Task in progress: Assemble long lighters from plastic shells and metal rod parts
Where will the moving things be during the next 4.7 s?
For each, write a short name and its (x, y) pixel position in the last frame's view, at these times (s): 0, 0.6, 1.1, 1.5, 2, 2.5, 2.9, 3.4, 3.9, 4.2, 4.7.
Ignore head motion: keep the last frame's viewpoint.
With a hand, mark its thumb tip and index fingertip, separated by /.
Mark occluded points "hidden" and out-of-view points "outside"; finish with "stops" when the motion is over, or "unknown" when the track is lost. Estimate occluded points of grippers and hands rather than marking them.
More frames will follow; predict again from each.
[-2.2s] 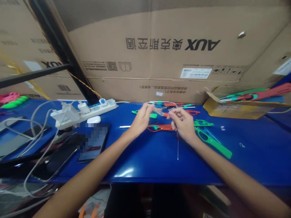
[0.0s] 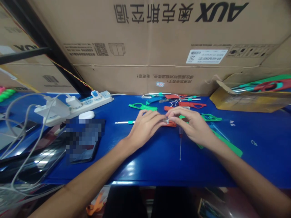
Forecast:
orange lighter body with metal rod: (156, 124) (156, 124) (156, 124) (156, 124) (156, 124) (156, 124) (152, 127) (150, 126) (149, 127) (148, 128) (149, 129)
clear lighter fuel tank: (164, 121) (163, 120) (164, 120) (164, 120) (161, 113) (172, 113) (167, 129) (166, 123) (164, 130) (166, 128) (165, 127)
left hand: (166, 124)/(166, 121) (165, 123)/(166, 118) (165, 123)/(164, 119) (163, 121)/(164, 118) (161, 117)/(164, 112) (162, 116)/(165, 108) (156, 121)/(155, 122) (154, 119)/(154, 121) (154, 126)/(154, 128) stops
right hand: (169, 117)/(168, 121) (172, 116)/(170, 119) (170, 118)/(170, 124) (170, 118)/(168, 123) (175, 112)/(168, 103) (165, 120)/(163, 118) (168, 133)/(163, 130) (166, 128)/(162, 125) (162, 134)/(156, 132) (162, 131)/(160, 129) (162, 131)/(161, 129)

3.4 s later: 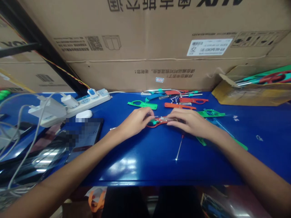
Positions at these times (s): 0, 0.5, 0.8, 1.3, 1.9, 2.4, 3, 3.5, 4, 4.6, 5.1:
orange lighter body with metal rod: (151, 124) (150, 125) (149, 127) (150, 127) (150, 127) (151, 128) (151, 127) (151, 127) (149, 130) stops
clear lighter fuel tank: (167, 120) (164, 128) (166, 125) (166, 125) (166, 125) (167, 125) (166, 127) (166, 127) (166, 128) (165, 123) (166, 124)
left hand: (154, 117)/(154, 119) (155, 124)/(154, 126) (155, 125)/(155, 126) (155, 126)/(155, 127) (154, 125)/(155, 127) (155, 125)/(156, 127) (155, 127)/(156, 130) (156, 128)/(156, 130) (156, 129)/(157, 132) (152, 134)/(154, 123) (153, 138)/(154, 127)
right hand: (168, 126)/(163, 122) (163, 132)/(156, 130) (163, 129)/(161, 127) (163, 129)/(162, 126) (164, 129)/(162, 127) (164, 130)/(159, 127) (163, 131)/(159, 128) (163, 132)/(159, 129) (163, 132)/(158, 129) (164, 126)/(160, 123) (164, 126)/(161, 124)

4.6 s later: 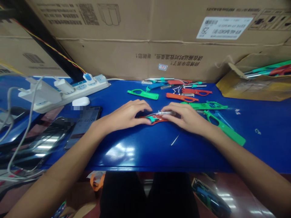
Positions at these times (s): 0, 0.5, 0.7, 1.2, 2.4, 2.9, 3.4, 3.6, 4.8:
orange lighter body with metal rod: (149, 120) (149, 118) (149, 119) (150, 118) (148, 118) (149, 118) (150, 118) (149, 118) (155, 117)
left hand: (152, 123)/(154, 113) (152, 127)/(154, 116) (152, 127)/(154, 118) (153, 126)/(155, 115) (148, 114)/(150, 116) (149, 113)/(151, 115) (151, 113)/(148, 115) (149, 115)/(149, 116) (156, 122)/(152, 116)
right hand: (165, 116)/(161, 113) (165, 116)/(162, 114) (165, 116)/(161, 115) (165, 118)/(156, 115) (166, 118)/(152, 118) (168, 117)/(153, 118) (168, 117)/(153, 117) (165, 118)/(152, 118) (163, 122)/(161, 119)

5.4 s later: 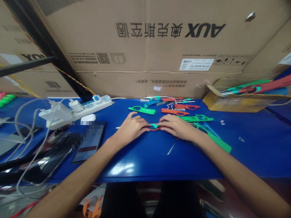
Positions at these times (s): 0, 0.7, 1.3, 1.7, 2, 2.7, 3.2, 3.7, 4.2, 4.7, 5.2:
orange plastic shell half: (175, 112) (173, 112) (179, 99) (166, 112) (163, 124) (161, 126) (162, 127) (163, 126) stops
left hand: (150, 130)/(149, 127) (153, 131)/(151, 126) (152, 123)/(153, 112) (147, 121)/(153, 115) (149, 124)/(148, 121) (148, 128)/(148, 127) (148, 128)/(148, 127) (149, 128)/(149, 128) (148, 124)/(148, 124) (149, 124)/(151, 122) (148, 123)/(154, 121)
right hand: (161, 130)/(155, 126) (168, 116)/(165, 110) (175, 103)/(174, 101) (168, 114)/(168, 102) (167, 126)/(164, 121) (166, 128)/(160, 125) (166, 128)/(161, 125) (166, 127)/(163, 126) (164, 126)/(161, 121) (164, 124)/(165, 124) (163, 126)/(168, 125)

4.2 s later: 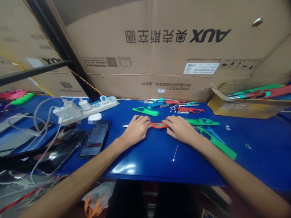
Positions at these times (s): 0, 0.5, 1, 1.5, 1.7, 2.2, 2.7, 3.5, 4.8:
orange lighter body with metal rod: (156, 126) (155, 125) (154, 124) (161, 113) (165, 114) (162, 126) (163, 130) (154, 121) (154, 122)
orange plastic shell half: (163, 125) (163, 125) (164, 126) (171, 117) (175, 117) (171, 126) (172, 132) (163, 121) (163, 123)
left hand: (151, 125)/(151, 125) (151, 124)/(154, 123) (150, 124)/(156, 122) (149, 121)/(149, 119) (144, 114)/(146, 106) (155, 127)/(157, 121) (157, 131)/(155, 126) (148, 122)/(147, 123) (149, 125)/(147, 120)
right hand: (167, 127)/(164, 123) (166, 126)/(168, 126) (165, 128)/(171, 127) (178, 121)/(179, 119) (181, 121)/(183, 120) (175, 127)/(176, 128) (172, 132)/(174, 133) (193, 114)/(192, 110) (241, 141)/(247, 148)

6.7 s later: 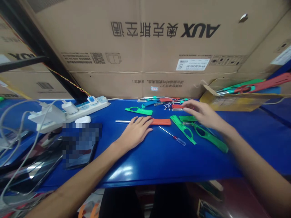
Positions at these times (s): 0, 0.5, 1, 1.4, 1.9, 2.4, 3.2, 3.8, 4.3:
orange lighter body with metal rod: (149, 122) (147, 124) (147, 123) (147, 124) (147, 125) (147, 125) (150, 127) stops
small screwdriver: (174, 137) (174, 137) (174, 137) (174, 137) (174, 137) (181, 113) (179, 114) stops
right hand: (185, 110)/(183, 109) (165, 118)/(166, 121) (166, 119)/(166, 121) (167, 122)/(164, 122) (171, 133)/(172, 127) (184, 115)/(185, 113) (179, 110)/(179, 102) (178, 112)/(176, 99) (181, 110)/(174, 106)

